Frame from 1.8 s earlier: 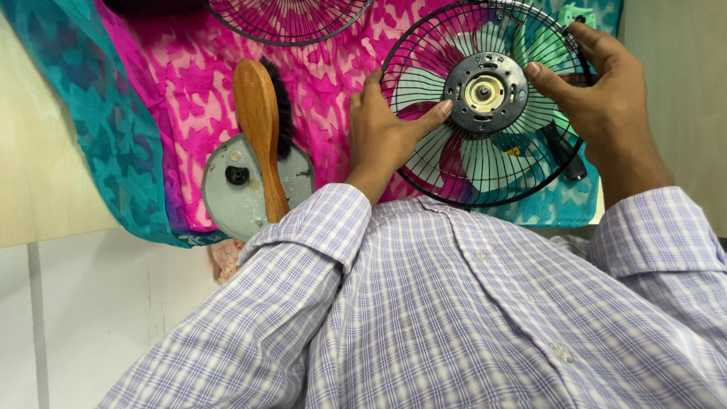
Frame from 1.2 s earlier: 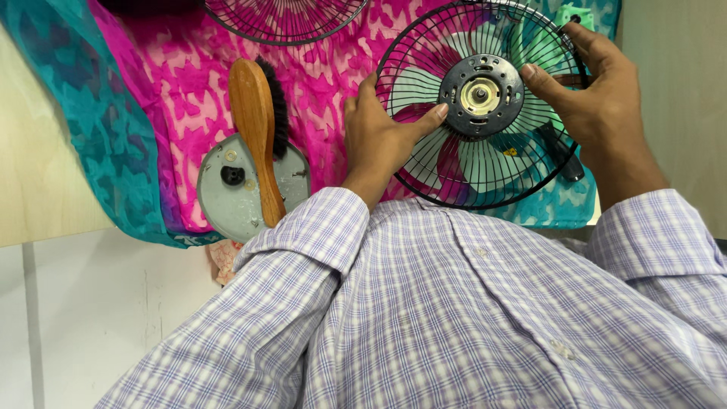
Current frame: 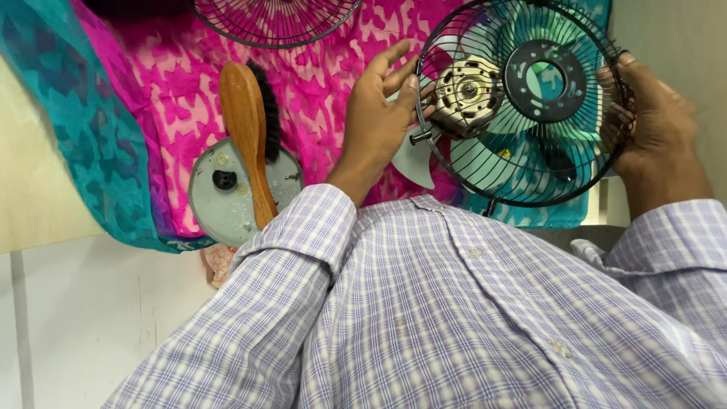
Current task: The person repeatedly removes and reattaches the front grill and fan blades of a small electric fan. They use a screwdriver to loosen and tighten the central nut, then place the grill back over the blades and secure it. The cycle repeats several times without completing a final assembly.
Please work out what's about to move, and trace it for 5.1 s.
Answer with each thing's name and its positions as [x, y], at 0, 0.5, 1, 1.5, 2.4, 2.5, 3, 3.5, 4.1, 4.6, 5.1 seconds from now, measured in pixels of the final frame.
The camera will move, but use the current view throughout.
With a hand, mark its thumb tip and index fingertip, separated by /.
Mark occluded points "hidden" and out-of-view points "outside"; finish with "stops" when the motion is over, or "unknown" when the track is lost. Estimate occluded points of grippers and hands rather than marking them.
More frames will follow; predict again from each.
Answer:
black wire fan grill with wide mounting ring: [532, 92] [573, 66] [612, 30] [551, 17] stops
round metal fan motor: [468, 94] [469, 98] [481, 99] [483, 100] [500, 83] [498, 82] [508, 101] [510, 121] [510, 126] [492, 103] [491, 98]
mint green fan blades: [463, 122] [463, 122] [463, 122] [463, 122] [487, 117] [484, 117] [480, 114] [473, 112] [477, 123] stops
black-handled screwdriver: [549, 145] [549, 145] [549, 145] [549, 145] [553, 159] [557, 168] [645, 118] [628, 94] [624, 97] [621, 78] [588, 49]
left hand: [413, 76]/[407, 40] [437, 77]/[418, 37] [460, 92]/[451, 82] [447, 91]/[454, 79] [466, 100]/[457, 75] [477, 96]/[456, 60] [511, 132]/[507, 65] [509, 132]/[514, 81] [507, 125]/[515, 84] [488, 106]/[482, 62] [486, 105]/[477, 57]
right hand: [628, 61]/[620, 64] [668, 67]/[662, 89] [645, 80]/[651, 74] [595, 105]/[608, 85] [550, 165]/[562, 133] [568, 162]/[570, 146] [635, 134]/[653, 140] [662, 109]/[666, 111] [641, 81]/[654, 56] [656, 73]/[700, 39] [629, 25]/[612, 31]

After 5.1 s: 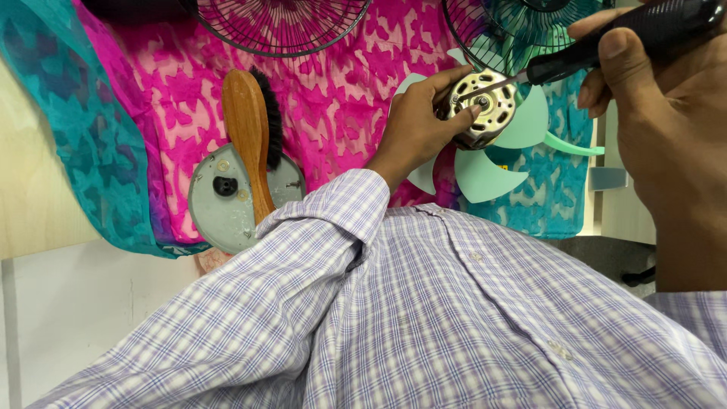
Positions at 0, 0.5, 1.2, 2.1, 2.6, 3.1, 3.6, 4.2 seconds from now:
round metal fan motor: [480, 108] [480, 108] [478, 107] [468, 120] [478, 119] [474, 105] [483, 108] [487, 116]
black-handled screwdriver: [574, 59] [548, 50] [522, 38] [474, 48] [477, 44] [483, 42] [461, 36] [564, 24]
left hand: [476, 114]/[469, 68] [478, 115]/[467, 71] [478, 110]/[465, 67] [463, 107]/[456, 86] [488, 138]/[462, 92] [499, 130]/[465, 71] [503, 145]/[478, 77] [501, 157]/[484, 84]
right hand: [610, 41]/[595, 46] [581, 17]/[568, 32] outside/[539, 14] outside/[482, 6] outside outside outside outside

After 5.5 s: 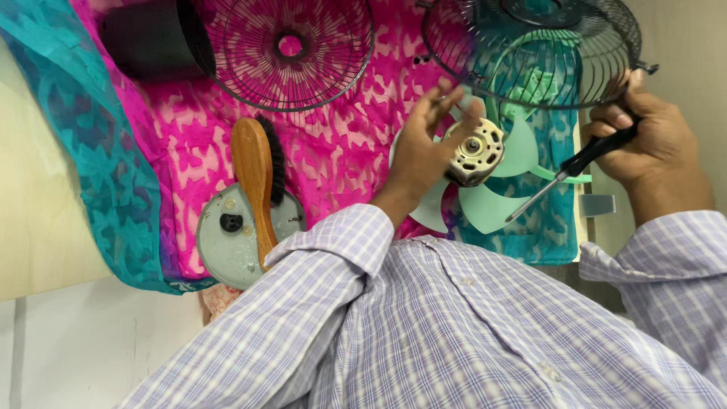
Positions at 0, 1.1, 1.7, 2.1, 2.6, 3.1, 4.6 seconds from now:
black wire fan grill with wide mounting ring: [534, 32] [459, 143] [464, 148] [463, 151] [461, 151] [463, 150] [457, 152]
black-handled screwdriver: [579, 162] [551, 129] [529, 142] stops
left hand: [479, 115]/[445, 79] [371, 137]/[388, 132] [373, 137]/[388, 139] [375, 140]/[389, 145] [373, 138]/[392, 146] [375, 137]/[392, 142] [376, 146]/[387, 150]
right hand: [634, 68]/[631, 80] [557, 110]/[565, 92] [556, 114]/[539, 128] [557, 123]/[542, 138] [554, 128]/[540, 142] [556, 120]/[541, 136] [554, 120]/[540, 134]

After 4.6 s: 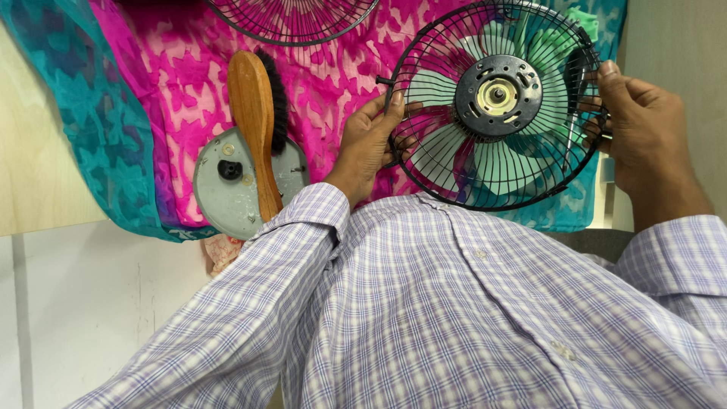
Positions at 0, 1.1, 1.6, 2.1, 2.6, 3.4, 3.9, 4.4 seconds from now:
black wire fan grill with wide mounting ring: [496, 100] [509, 56] [488, 92] [496, 91] [498, 87] [487, 96] stops
left hand: [400, 96]/[410, 102] [397, 43]/[411, 55] [422, 93]/[398, 100] [426, 98]/[400, 106] [426, 92]/[404, 102] [418, 100]/[403, 110] stops
right hand: [607, 69]/[585, 87] [631, 8]/[611, 15] [569, 62]/[587, 40] [579, 54]/[601, 29] [584, 47]/[602, 28] [565, 59]/[581, 42] [566, 58]/[584, 39] [472, 120]/[499, 61]

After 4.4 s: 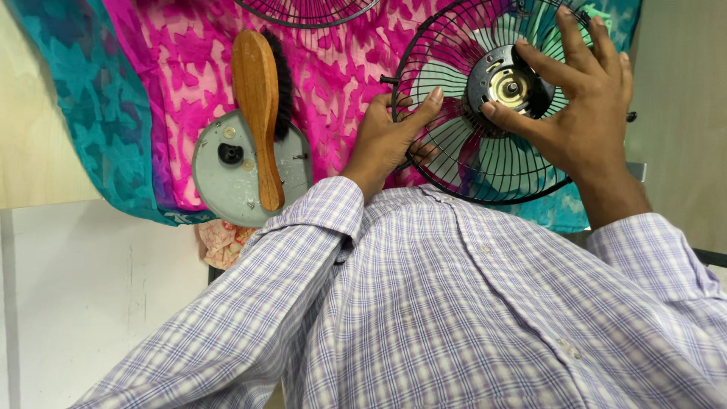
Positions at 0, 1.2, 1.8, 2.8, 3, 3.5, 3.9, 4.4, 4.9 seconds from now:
black wire fan grill with wide mounting ring: [504, 91] [511, 86] [514, 87] [512, 96] [513, 97] [488, 92] [438, 94] [439, 96] [428, 93]
round metal fan motor: [505, 92] [505, 92] [515, 91] [519, 98] [519, 98] [495, 92] [444, 94] [446, 95] [453, 98]
mint green fan blades: [490, 112] [490, 112] [490, 112] [492, 110] [492, 112] [466, 109] [424, 116] [414, 111] [414, 111]
left hand: [435, 95]/[414, 103] [390, 183]/[388, 157] [421, 60]/[432, 80] [441, 106]/[446, 103] [441, 102]/[457, 111] [417, 85]/[445, 111] [379, 107]/[400, 115] [286, 55]/[276, 26] [467, 127]/[465, 69]
right hand: [485, 116]/[517, 55] [508, 106]/[534, 49] [504, 113]/[535, 55] [504, 122]/[536, 64] [505, 122]/[537, 63] [483, 119]/[511, 53] [430, 122]/[451, 57] [427, 129]/[447, 64] [471, 119]/[501, 26]

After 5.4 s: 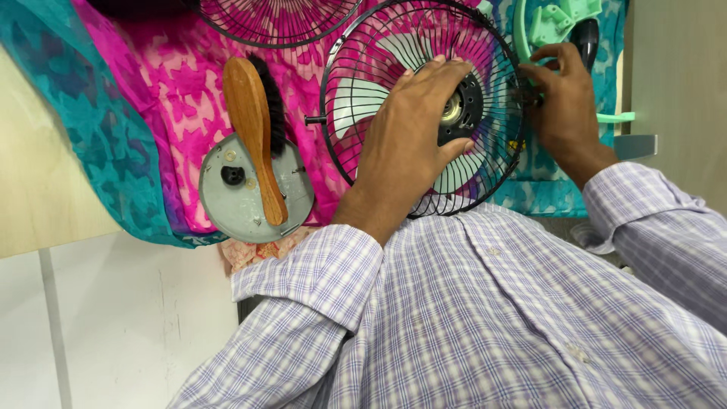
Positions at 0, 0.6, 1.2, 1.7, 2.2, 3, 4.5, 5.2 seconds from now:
small metal screw: hidden hidden hidden hidden [471, 100] [448, 133] hidden [449, 126]
right hand: [532, 99]/[519, 67] [510, 104]/[517, 92] [529, 86]/[518, 77] [549, 63]/[547, 56] [477, 105]/[488, 87] [460, 129]/[483, 129] [454, 129]/[469, 120] [465, 130]/[464, 117]

